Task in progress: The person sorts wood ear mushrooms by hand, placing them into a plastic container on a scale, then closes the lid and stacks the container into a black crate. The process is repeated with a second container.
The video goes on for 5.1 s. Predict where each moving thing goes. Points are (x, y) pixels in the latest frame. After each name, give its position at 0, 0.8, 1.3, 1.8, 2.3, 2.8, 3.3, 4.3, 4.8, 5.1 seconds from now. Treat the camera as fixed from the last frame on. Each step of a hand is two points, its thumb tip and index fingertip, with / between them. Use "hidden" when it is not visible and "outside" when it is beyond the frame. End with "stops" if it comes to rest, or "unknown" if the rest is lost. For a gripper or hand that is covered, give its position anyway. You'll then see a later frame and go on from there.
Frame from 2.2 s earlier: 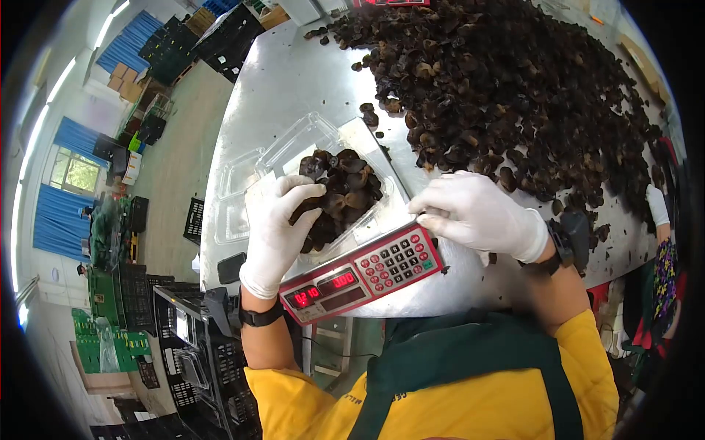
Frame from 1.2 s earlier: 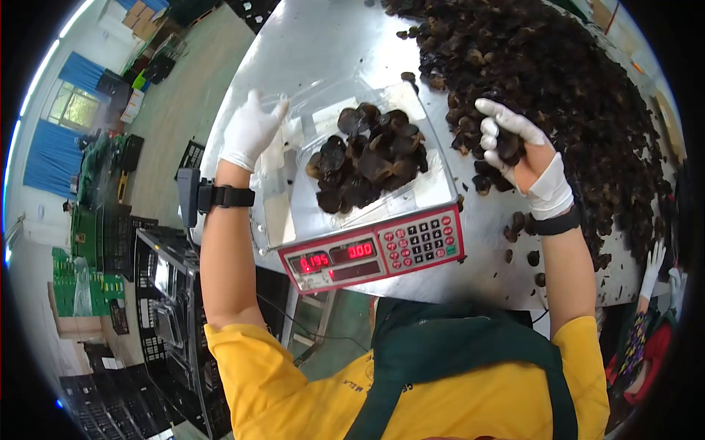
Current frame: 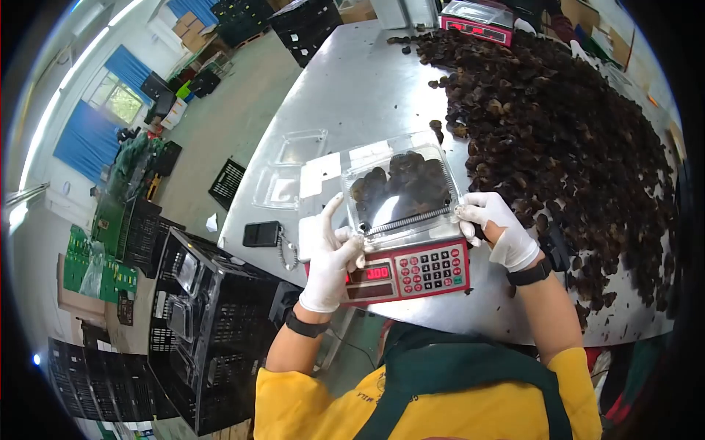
clear plastic clamshell container: (402, 196) (409, 217) (411, 211) (419, 205) (445, 204) (470, 203) (470, 203) (470, 203) (470, 203) (448, 202)
small clump of dark wood ear mushrooms: (480, 232) (486, 257) (486, 257) hidden hidden hidden hidden hidden hidden hidden
left hand: (358, 240)/(339, 199) (364, 262)/(346, 225) (366, 260)/(349, 230) (385, 240)/(391, 223) (342, 196)/(348, 196) (327, 177)/(283, 160) (435, 185)/(439, 161) (442, 195)/(439, 188) (436, 194)/(435, 185) (379, 176)/(369, 146)
right hand: (457, 209)/(457, 223) (466, 231)/(463, 245) (466, 235)/(462, 244) (459, 232)/(472, 232) (461, 216)/(468, 217) (463, 182)/(460, 177) (456, 179)/(458, 174) (456, 181)/(458, 176) (452, 192)/(458, 188) (485, 182)/(484, 178)

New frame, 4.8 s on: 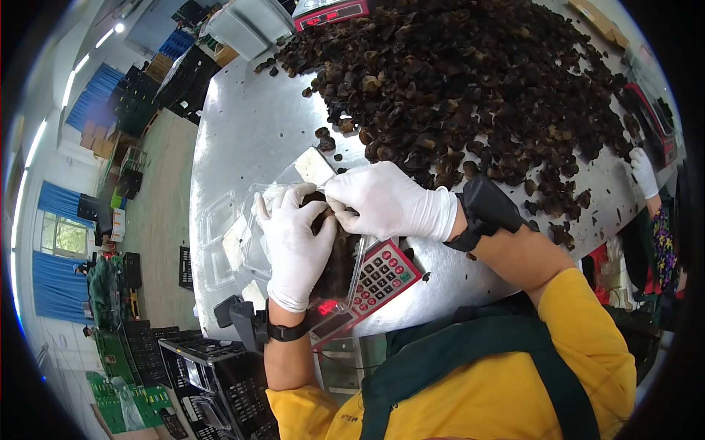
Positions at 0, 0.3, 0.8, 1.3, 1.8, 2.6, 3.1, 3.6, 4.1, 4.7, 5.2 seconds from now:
clear plastic clamshell container: (333, 255) (316, 242) (303, 247) (303, 253) (319, 273) outside (202, 400) hidden hidden hidden hidden
small clump of dark wood ear mushrooms: hidden hidden (395, 212) (395, 215) (423, 263) (358, 310) (430, 270) (512, 284) (517, 275) stops
left hand: (330, 217)/(326, 209) (266, 234)/(246, 209) (243, 279)/(216, 257) (306, 313)/(268, 278) (313, 328)/(276, 289) outside (198, 404)/(201, 404) (218, 247)/(229, 238) (227, 255)/(229, 248) (216, 254)/(214, 261) (202, 254)/(199, 255)
right hand: (339, 211)/(342, 204) (368, 181)/(368, 176) (361, 186)/(368, 214) (362, 205)/(375, 225) (394, 250)/(401, 265) (320, 297)/(333, 307) (400, 249)/(399, 264) (498, 261)/(486, 274) (505, 256)/(491, 266) (500, 259)/(488, 269) (497, 259)/(485, 269)

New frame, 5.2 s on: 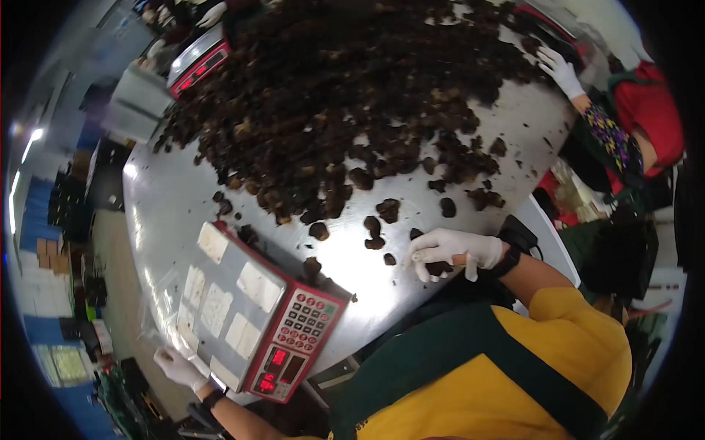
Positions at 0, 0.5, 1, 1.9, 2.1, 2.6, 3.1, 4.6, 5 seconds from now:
clear plastic clamshell container: (165, 324) (152, 301) (215, 303) stops
handful of dark wood ear mushrooms: hidden hidden hidden (439, 150) (415, 163) (388, 174) (438, 149) hidden hidden
left hand: (169, 345)/(167, 346) (178, 352)/(157, 340) (324, 302)/(315, 278) (445, 204)/(445, 181) (439, 210)/(436, 202) (377, 179)/(362, 137) (386, 153)/(378, 145) (212, 350)/(182, 338) (213, 356)/(180, 348)
right hand: (412, 258)/(407, 270) (419, 274)/(406, 272) (499, 168)/(490, 158) (439, 158)/(435, 135) (419, 167)/(411, 148) (398, 181)/(389, 157) (421, 131)/(413, 132) (213, 349)/(208, 333) (223, 347)/(207, 323)

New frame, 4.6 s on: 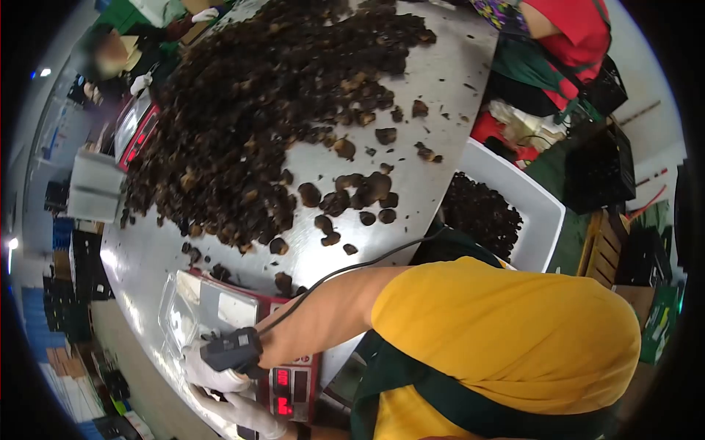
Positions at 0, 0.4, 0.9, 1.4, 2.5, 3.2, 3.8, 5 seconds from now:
bunch of dark wood ear mushrooms: hidden hidden hidden hidden (335, 130) (342, 104) (349, 83) (372, 79)
left hand: (217, 387)/(188, 384) (216, 389)/(187, 392) (336, 254)/(324, 236) (312, 198)/(307, 181) (354, 151)/(355, 127) (369, 120)/(374, 110) (352, 79)/(354, 75) (377, 78)/(371, 78)
right hand: (217, 385)/(208, 371) (220, 377)/(199, 358) (395, 179)/(391, 173) (397, 180)/(394, 175) (389, 103)/(378, 97) (408, 50)/(399, 45) (403, 62)/(400, 58) (398, 64)/(396, 63)

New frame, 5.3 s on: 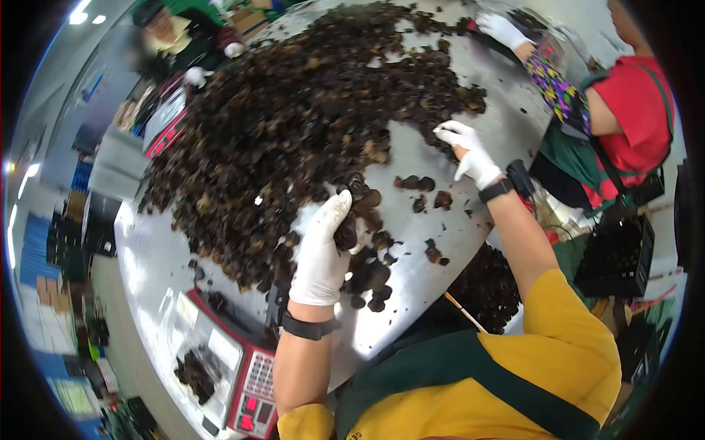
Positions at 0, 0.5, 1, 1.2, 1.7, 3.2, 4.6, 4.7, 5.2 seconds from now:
bunch of dark wood ear mushrooms: (350, 218) (316, 411) outside outside (169, 406) hidden hidden hidden hidden
brown wood ear mushroom cluster: hidden hidden hidden hidden hidden hidden (300, 325) (297, 328) (308, 339)
left hand: (343, 195)/(365, 201) (303, 417)/(321, 406) outside outside (174, 405)/(164, 400) (193, 383)/(170, 372) (290, 332)/(294, 317) (292, 333)/(296, 317) (312, 335)/(310, 327)
right hand: (435, 136)/(435, 134) (240, 314)/(239, 308) (263, 297)/(264, 289) (262, 297)/(263, 291) (184, 387)/(180, 382) (387, 164)/(375, 137) (314, 319)/(311, 315) (311, 326)/(305, 322) (332, 334)/(325, 330)

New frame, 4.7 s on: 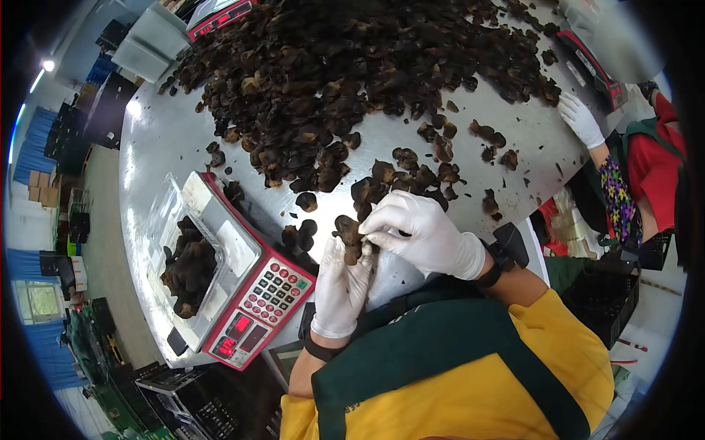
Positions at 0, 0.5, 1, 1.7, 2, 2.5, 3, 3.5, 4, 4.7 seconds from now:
clear plastic clamshell container: (187, 262) (187, 262) (187, 262) (187, 262) (187, 262) (187, 262) (187, 262) (187, 262) (187, 262) (209, 244)
brown wood ear mushroom cluster: (349, 236) (351, 253) (368, 259) (372, 263) (372, 265) (365, 299) (295, 340) (122, 345) (148, 281) (184, 262)
left hand: (336, 242)/(347, 224) (361, 250)/(360, 240) (377, 253)/(379, 242) (358, 263)/(376, 248) (355, 267)/(374, 253) (358, 294)/(374, 283) (283, 341)/(289, 330) (125, 356)/(112, 345) (150, 294)/(134, 287) (135, 259)/(133, 252)
right hand: (373, 236)/(369, 229) (388, 253)/(383, 246) (395, 228)/(392, 221) (438, 77)/(429, 67) (432, 90)/(423, 79) (421, 81)/(411, 68) (394, 85)/(394, 97) (344, 159)/(348, 160) (245, 212)/(253, 201) (341, 156)/(332, 141)

